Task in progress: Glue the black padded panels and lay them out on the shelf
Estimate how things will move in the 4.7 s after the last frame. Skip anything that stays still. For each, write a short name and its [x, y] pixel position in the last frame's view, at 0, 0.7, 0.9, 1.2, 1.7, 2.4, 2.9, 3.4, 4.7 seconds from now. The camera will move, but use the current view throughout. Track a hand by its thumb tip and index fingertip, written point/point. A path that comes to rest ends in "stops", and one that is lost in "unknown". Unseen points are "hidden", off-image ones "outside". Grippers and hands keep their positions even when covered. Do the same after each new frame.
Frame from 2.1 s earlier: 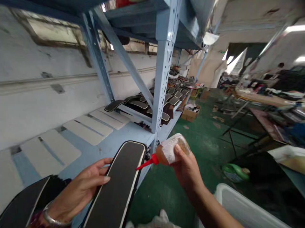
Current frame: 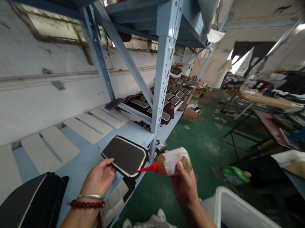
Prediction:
glue bottle with red nozzle: [172, 163] [156, 168] [149, 169] [154, 165] [160, 165] [188, 136] [186, 141] [184, 143] [171, 173]
black padded panel: [124, 156] [126, 146] [137, 147] [131, 155] [134, 166] [130, 175] [129, 176] [130, 177] [127, 174]
left hand: [115, 160]/[114, 148] [130, 153]/[129, 147] [144, 155]/[146, 155] [140, 171]/[138, 164] [129, 155]/[133, 152] [128, 174]/[138, 159] [129, 174]/[137, 160] [131, 173]/[139, 159] [129, 165]/[132, 158]
right hand: [178, 161]/[178, 149] [164, 160]/[159, 156] [158, 161]/[152, 157] [163, 156]/[155, 153] [162, 154]/[155, 152] [196, 132]/[192, 127] [194, 136]/[191, 131] [190, 140]/[189, 137] [181, 176]/[178, 155]

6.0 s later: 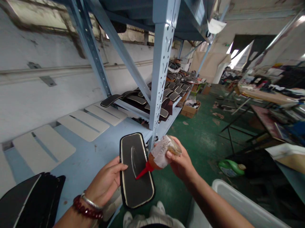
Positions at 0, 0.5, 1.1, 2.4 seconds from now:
glue bottle with red nozzle: [162, 155] [164, 160] [177, 162] [182, 160]
black padded panel: [136, 170] [137, 169] [136, 161] [124, 149]
left hand: [131, 166]/[134, 155] [131, 165]/[133, 155] [130, 158]/[132, 150] [121, 144]/[123, 143]
right hand: [168, 152]/[167, 138] [171, 153]/[168, 144] [180, 154]/[175, 153] [184, 154]/[179, 153]

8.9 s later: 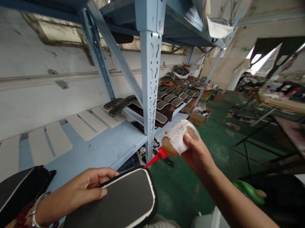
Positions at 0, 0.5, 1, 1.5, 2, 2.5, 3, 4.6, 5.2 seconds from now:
glue bottle with red nozzle: [178, 139] [174, 145] [173, 150] [175, 159] [178, 150] [175, 154] [171, 165] [180, 164] [169, 178]
black padded panel: [117, 203] [112, 211] [105, 212] [101, 215] [111, 197] [114, 196] [116, 199] [121, 169] [118, 170]
left hand: [110, 190]/[119, 177] [105, 198]/[114, 184] [102, 198]/[112, 186] [100, 196]/[110, 186] [107, 190]/[113, 177] [114, 184]/[115, 172] [119, 177]/[119, 169] [109, 173]/[110, 159] [107, 175]/[105, 163]
right hand: [184, 134]/[178, 125] [181, 141]/[175, 131] [180, 146]/[173, 135] [183, 154]/[174, 142] [184, 144]/[182, 140] [180, 149]/[179, 145] [176, 161]/[173, 154] [186, 162]/[187, 150] [175, 177]/[175, 162]

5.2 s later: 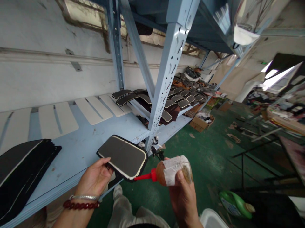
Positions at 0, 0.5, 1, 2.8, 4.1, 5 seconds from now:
glue bottle with red nozzle: [172, 172] [148, 174] [150, 171] [189, 147] [176, 164] [173, 185]
black padded panel: [122, 156] [127, 145] [128, 148] hidden [126, 176] [126, 167]
left hand: [111, 159]/[111, 147] [127, 153]/[128, 145] [138, 166]/[137, 157] unknown
right hand: [179, 171]/[179, 158] [158, 166]/[150, 160] [160, 162]/[151, 157] [198, 144]/[193, 138] [184, 162]/[182, 152] [181, 192]/[181, 163]

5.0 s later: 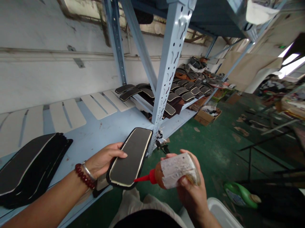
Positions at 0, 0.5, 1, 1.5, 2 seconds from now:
glue bottle with red nozzle: [175, 172] [176, 141] [174, 147] [169, 151] [174, 155]
black padded panel: [131, 156] [138, 162] [137, 164] [136, 158] [130, 129]
left hand: [130, 156]/[134, 148] [138, 166]/[142, 153] [137, 166]/[142, 152] [135, 161]/[139, 149] [129, 133]/[130, 128]
right hand: [183, 178]/[184, 152] [182, 138]/[181, 135] [180, 145]/[181, 134] [176, 143]/[172, 140] [176, 149]/[174, 149]

